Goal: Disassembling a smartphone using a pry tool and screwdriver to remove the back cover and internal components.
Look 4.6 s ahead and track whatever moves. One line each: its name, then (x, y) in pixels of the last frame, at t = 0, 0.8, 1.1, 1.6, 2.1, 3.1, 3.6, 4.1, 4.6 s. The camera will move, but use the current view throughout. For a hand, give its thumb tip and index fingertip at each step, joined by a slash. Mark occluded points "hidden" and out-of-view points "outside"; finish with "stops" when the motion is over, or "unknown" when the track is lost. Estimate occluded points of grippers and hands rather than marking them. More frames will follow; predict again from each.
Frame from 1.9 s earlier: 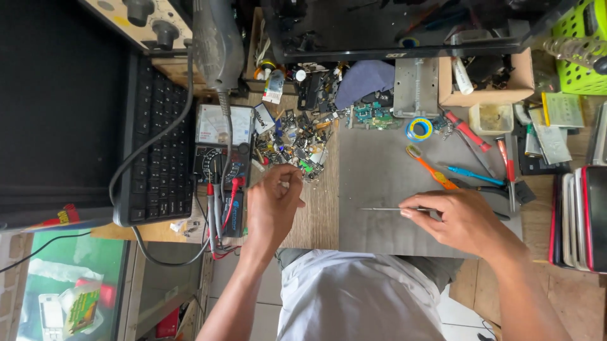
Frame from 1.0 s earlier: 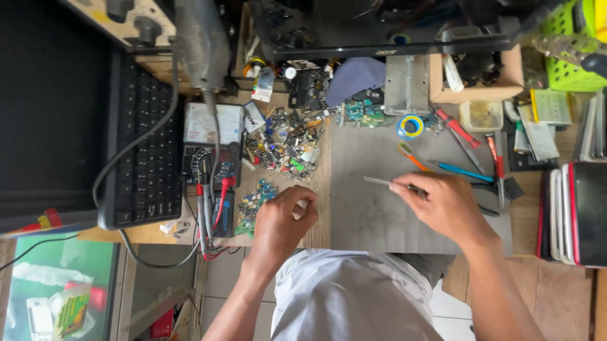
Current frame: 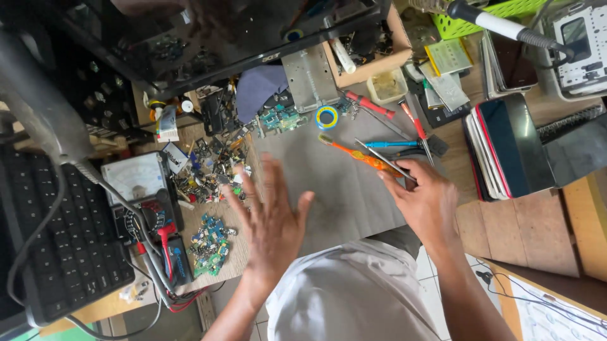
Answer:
thin metal pry tool: (386, 161) (402, 203) (404, 211) (386, 201) (352, 195) (364, 187) (363, 191) (382, 134) (383, 133)
orange toothbrush: (364, 158) (395, 141) stops
left hand: (313, 195)/(277, 161) (331, 191)/(293, 154) (346, 222)/(329, 185) (349, 226)/(329, 191) (345, 228)/(327, 192) (341, 230)/(334, 193) (246, 180)/(269, 171) (383, 186)/(360, 143) (355, 189)/(324, 152)
right hand: (384, 173)/(397, 168) (417, 226)/(410, 205) (420, 232)/(409, 211) (392, 209)/(386, 193) (363, 205)/(348, 186) (365, 197)/(359, 183) (381, 209)/(371, 197) (379, 147)/(388, 135) (379, 150)/(385, 138)

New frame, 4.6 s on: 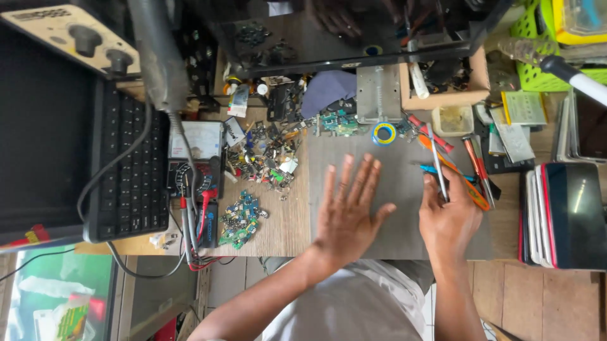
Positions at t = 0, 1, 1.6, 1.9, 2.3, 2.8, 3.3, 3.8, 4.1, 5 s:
thin metal pry tool: (437, 163) (350, 214) (332, 217) (341, 212) (425, 201) (405, 197) (412, 197) (445, 211) (430, 210) (432, 179)
left hand: (399, 207)/(377, 163) (279, 160)/(256, 132) (268, 162)/(261, 137) (284, 186)/(274, 155) (323, 208)/(297, 165) (363, 195)/(338, 155) (337, 185)/(297, 143) (411, 203)/(400, 162) (367, 193)/(326, 154) (365, 203)/(364, 167)
right hand: (428, 177)/(439, 167) (353, 229)/(351, 208) (339, 232)/(332, 212) (351, 235)/(345, 216) (425, 224)/(431, 203) (406, 218)/(411, 199) (413, 210)/(417, 194) (450, 233)/(452, 217) (436, 232)/(436, 216) (441, 188)/(441, 185)

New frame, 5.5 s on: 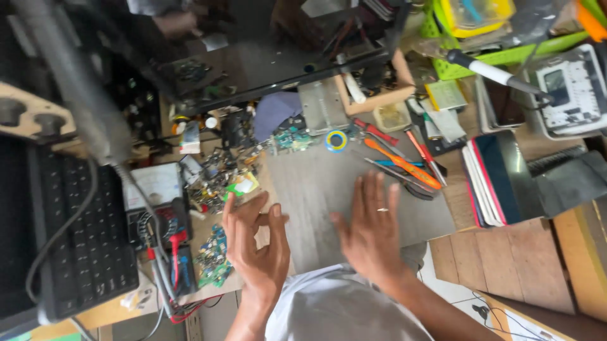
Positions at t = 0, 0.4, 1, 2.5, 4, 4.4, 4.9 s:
smartphone body with black screen: (507, 176) (507, 176) (507, 176) (507, 176) (505, 171) (441, 215) (371, 220)
red phone back cover: (489, 181) (489, 181) (489, 181) (489, 181) (494, 178) (443, 214) (364, 211)
left hand: (274, 209)/(268, 201) (232, 207)/(224, 201) (293, 115)/(280, 111) (249, 234)/(222, 205) (378, 208)/(365, 168) (413, 247)/(397, 198) (364, 241)/(378, 211)
right hand: (333, 214)/(358, 180) (313, 209)/(326, 171) (326, 245)/(293, 209) (282, 231)/(265, 216) (490, 183)/(517, 148) (436, 229)/(444, 178) (379, 203)/(374, 164)

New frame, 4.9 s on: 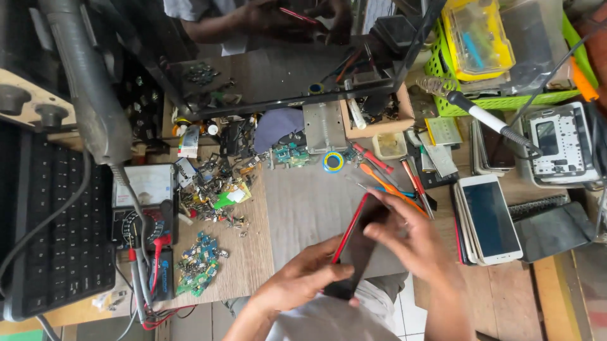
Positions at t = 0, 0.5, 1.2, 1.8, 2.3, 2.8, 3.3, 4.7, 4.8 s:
smartphone body with black screen: (358, 246) (328, 221) (279, 233) (270, 216) (279, 219) (282, 222) (284, 214) (328, 238) (330, 237)
red phone back cover: (353, 237) (332, 213) (282, 233) (274, 216) (282, 218) (285, 222) (295, 213) (329, 234) (331, 234)
left hand: (350, 269)/(367, 239) (289, 192)/(291, 192) (253, 190)/(306, 197) (240, 176)/(303, 192) (255, 175)/(294, 194) (258, 181)/(292, 198) (267, 178)/(276, 199) (338, 218)/(316, 232) (343, 219)/(317, 232)
right hand: (369, 231)/(368, 191) (353, 245)/(363, 199) (294, 282)/(293, 268) (310, 319)/(320, 300) (314, 272)/(320, 259) (305, 274)/(308, 255) (321, 265)/(322, 241) (354, 241)/(344, 201) (353, 237)/(345, 205)

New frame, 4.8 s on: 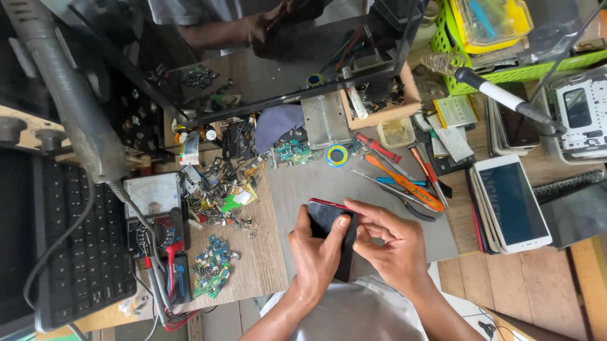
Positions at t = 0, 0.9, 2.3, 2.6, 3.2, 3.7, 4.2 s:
smartphone body with black screen: (332, 237) (347, 241) (352, 243) (349, 230) (314, 209) (306, 204) (315, 207)
red phone back cover: (334, 233) (351, 234) (353, 239) (352, 224) (320, 204) (313, 200) (319, 205)
left hand: (347, 216)/(323, 230) (374, 250)/(324, 236) (369, 269)/(353, 225) (371, 273)/(358, 191) (309, 185)/(281, 184) (318, 189)/(270, 166) (331, 209)/(290, 165)
right hand: (358, 234)/(348, 202) (382, 241)/(374, 231) (387, 236)/(372, 218) (395, 230)/(388, 212) (364, 240)/(362, 225) (351, 243)/(348, 225) (349, 243)/(336, 212)

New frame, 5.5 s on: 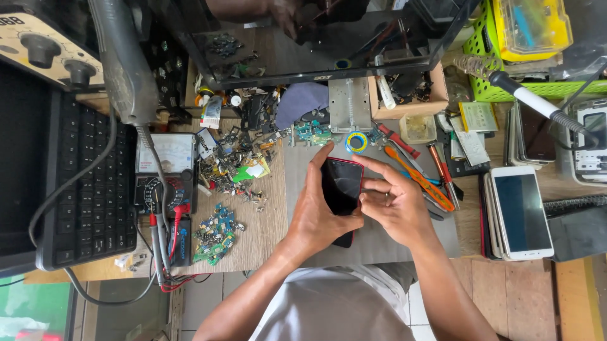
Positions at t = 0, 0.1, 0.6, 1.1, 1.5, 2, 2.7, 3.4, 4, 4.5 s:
smartphone body with black screen: (340, 199) (343, 200) (347, 203) (317, 198) (304, 201) (303, 202) (299, 206) (304, 215) (316, 223) (323, 221)
red phone back cover: (344, 197) (347, 198) (355, 199) (334, 192) (333, 189) (335, 189) (339, 183) (459, 163) (459, 174) (454, 174)
left hand: (358, 214)/(331, 145) (360, 217)/(333, 145) (363, 230)/(331, 152) (328, 198)/(302, 140) (312, 183)/(288, 148) (292, 196)/(302, 172) (291, 197)/(292, 160) (299, 207)/(310, 164) (311, 216)/(328, 171) (320, 210)/(330, 156)
right hand: (366, 203)/(357, 162) (366, 202)/(359, 163) (380, 192)/(373, 176) (354, 239)/(351, 206) (357, 231)/(353, 205) (355, 233)/(353, 207) (364, 222)/(364, 206) (460, 211)/(470, 191) (466, 206)/(483, 199) (344, 256)/(334, 246)

